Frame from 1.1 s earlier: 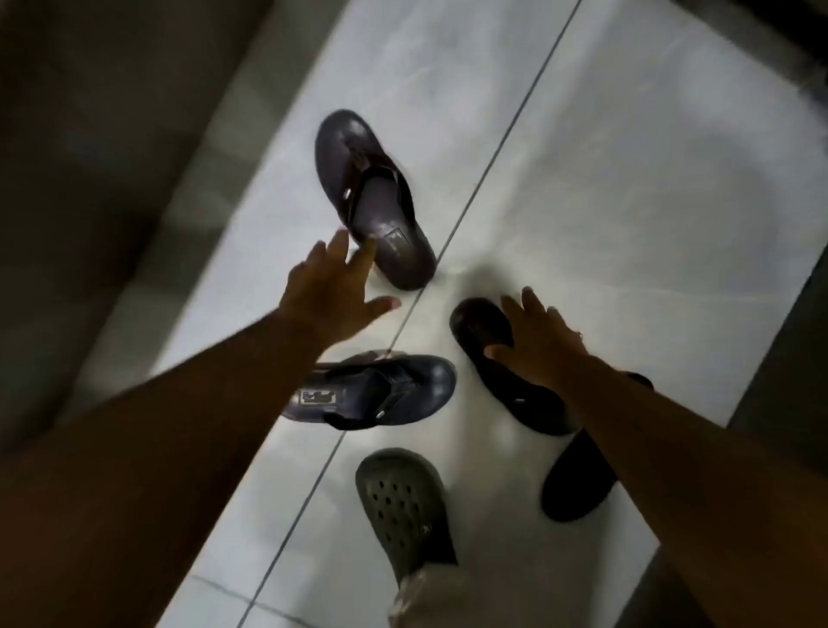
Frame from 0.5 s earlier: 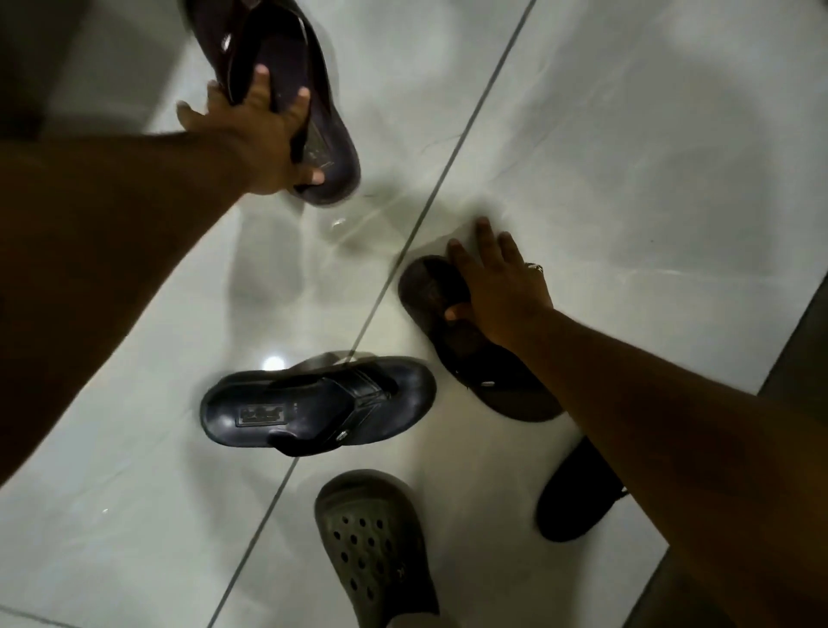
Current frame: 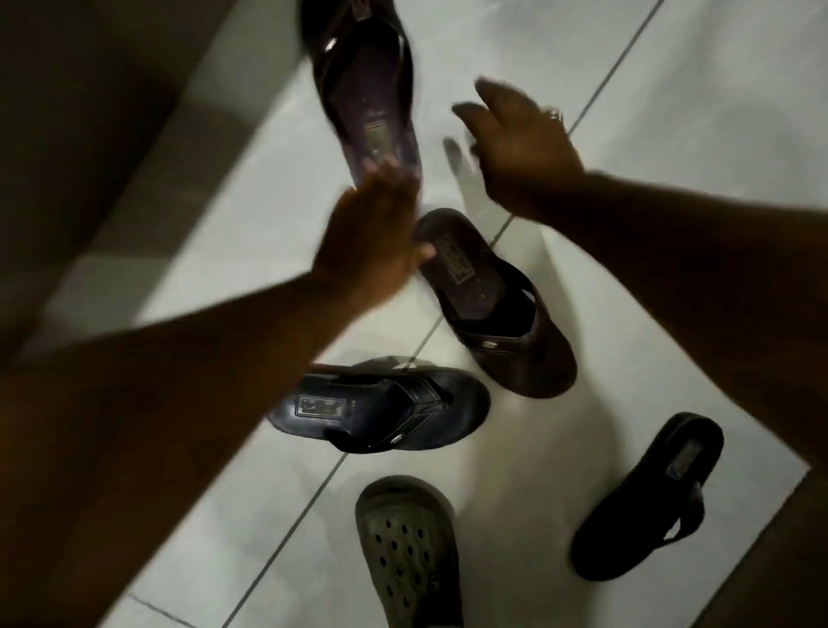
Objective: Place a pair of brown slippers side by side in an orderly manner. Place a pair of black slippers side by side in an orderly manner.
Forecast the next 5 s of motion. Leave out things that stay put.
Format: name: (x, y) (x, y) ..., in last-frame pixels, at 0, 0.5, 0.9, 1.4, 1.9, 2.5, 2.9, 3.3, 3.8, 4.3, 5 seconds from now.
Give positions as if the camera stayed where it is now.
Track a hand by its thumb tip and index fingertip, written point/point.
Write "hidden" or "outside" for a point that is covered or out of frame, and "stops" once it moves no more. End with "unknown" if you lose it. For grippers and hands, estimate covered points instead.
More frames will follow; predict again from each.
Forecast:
brown slipper: (365, 88) (409, 71) (440, 158) (441, 121) (425, 169) (473, 244) stops
brown slipper: (494, 303) (400, 286) (396, 257) (402, 241) stops
black slipper: (378, 408) (378, 408) (378, 408) (378, 408) (378, 408) (369, 432) (300, 466) (289, 456) (262, 429) (248, 428) (185, 506)
black slipper: (648, 497) (648, 497) (648, 497) (648, 497) (648, 497) (648, 506) (565, 470) (391, 416) (303, 377) (262, 369) (223, 449)
left hand: (443, 264)/(434, 184) (376, 330)/(367, 268) (377, 305)/(357, 243) (402, 288)/(382, 226) (397, 290)/(373, 216) (386, 456)/(380, 399) (295, 496)/(296, 462) (278, 498)/(287, 464) (264, 473)/(246, 416) (249, 465)/(228, 411) (220, 538)/(180, 465)
right hand: (476, 143)/(454, 88) (451, 122)/(418, 65) (420, 180)/(442, 137) (436, 178)/(448, 131) (443, 194)/(470, 130) (645, 471)/(696, 471) (533, 451)/(579, 413) (352, 423)/(378, 357) (327, 386)/(335, 326) (297, 395)/(298, 321) (241, 459)/(247, 386)

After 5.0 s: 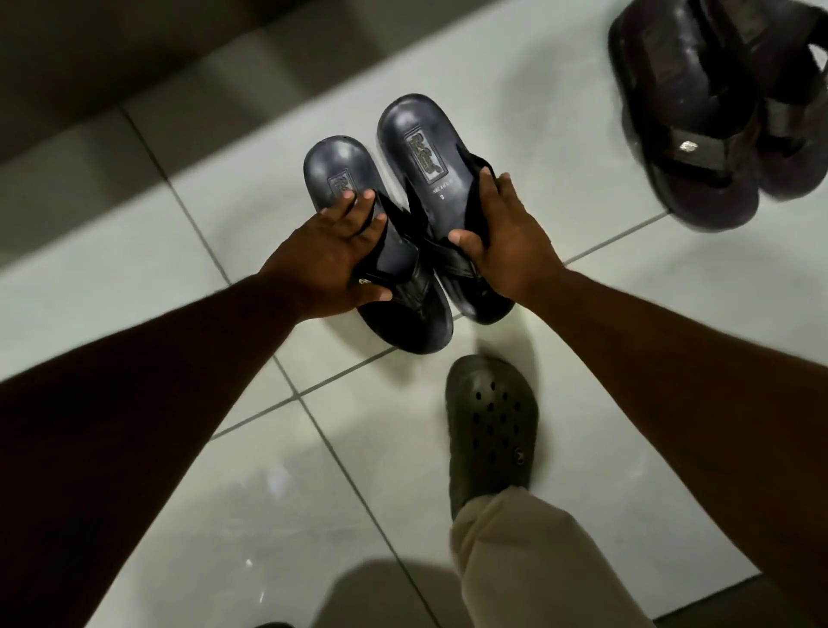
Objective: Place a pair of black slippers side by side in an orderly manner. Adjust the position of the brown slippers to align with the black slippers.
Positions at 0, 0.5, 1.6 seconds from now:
brown slipper: (771, 80) (771, 80) (809, 25)
brown slipper: (682, 111) (682, 111) (716, 97)
black slipper: (378, 245) (278, 306) (452, 338)
black slipper: (446, 208) (333, 271) (480, 303)
left hand: (382, 296)/(376, 212) (294, 349)/(285, 267) (711, 137)/(732, 89)
right hand: (446, 232)/(480, 171) (346, 285)/(387, 218) (817, 106)/outside

